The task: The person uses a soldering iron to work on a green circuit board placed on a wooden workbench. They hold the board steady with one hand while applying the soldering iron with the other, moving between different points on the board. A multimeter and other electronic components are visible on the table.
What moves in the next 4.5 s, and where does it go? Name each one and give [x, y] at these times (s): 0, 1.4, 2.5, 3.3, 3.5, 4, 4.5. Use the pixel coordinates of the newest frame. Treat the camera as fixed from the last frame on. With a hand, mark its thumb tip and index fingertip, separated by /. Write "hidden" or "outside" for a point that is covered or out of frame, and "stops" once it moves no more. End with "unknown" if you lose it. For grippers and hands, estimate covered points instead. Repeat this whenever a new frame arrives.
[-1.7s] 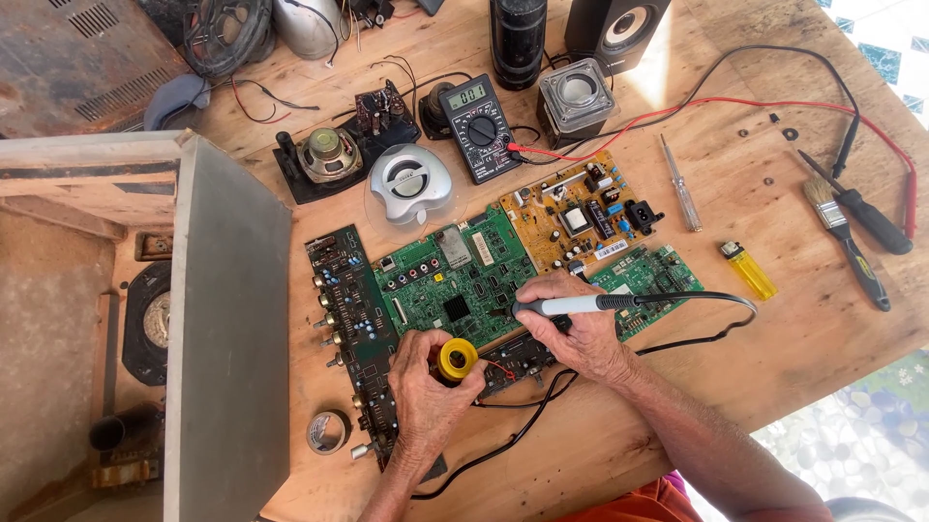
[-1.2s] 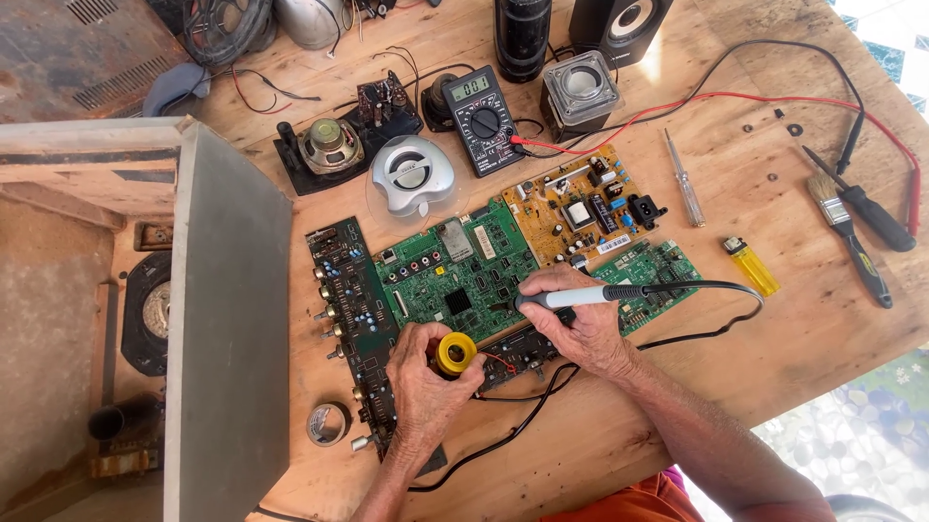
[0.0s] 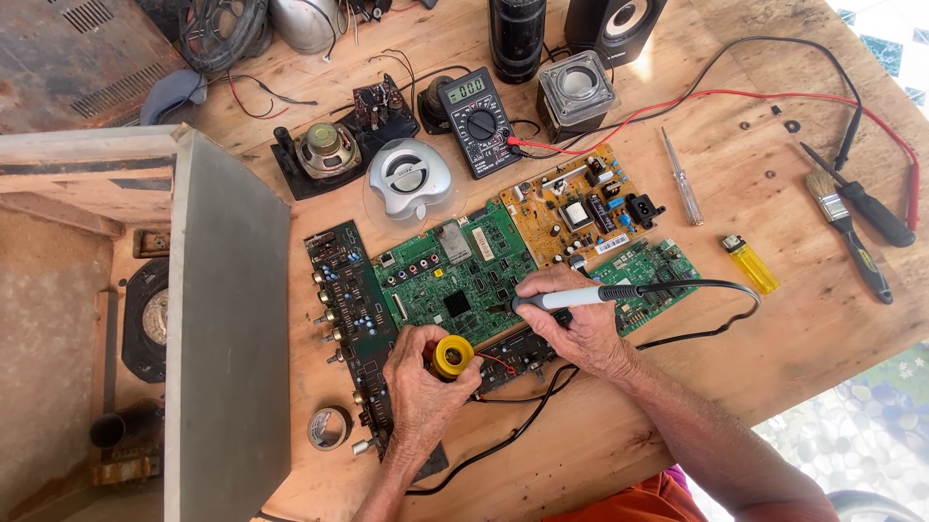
white and gray soldering iron: [566, 297] [573, 292] [571, 293] [587, 286] [589, 284] [590, 289] [576, 309]
right hand: [517, 308]/[522, 291] [526, 300]/[527, 286] [525, 303]/[526, 289] [541, 291]/[541, 280] [544, 290]/[547, 280] [544, 295]/[544, 285] [531, 311]/[526, 305]

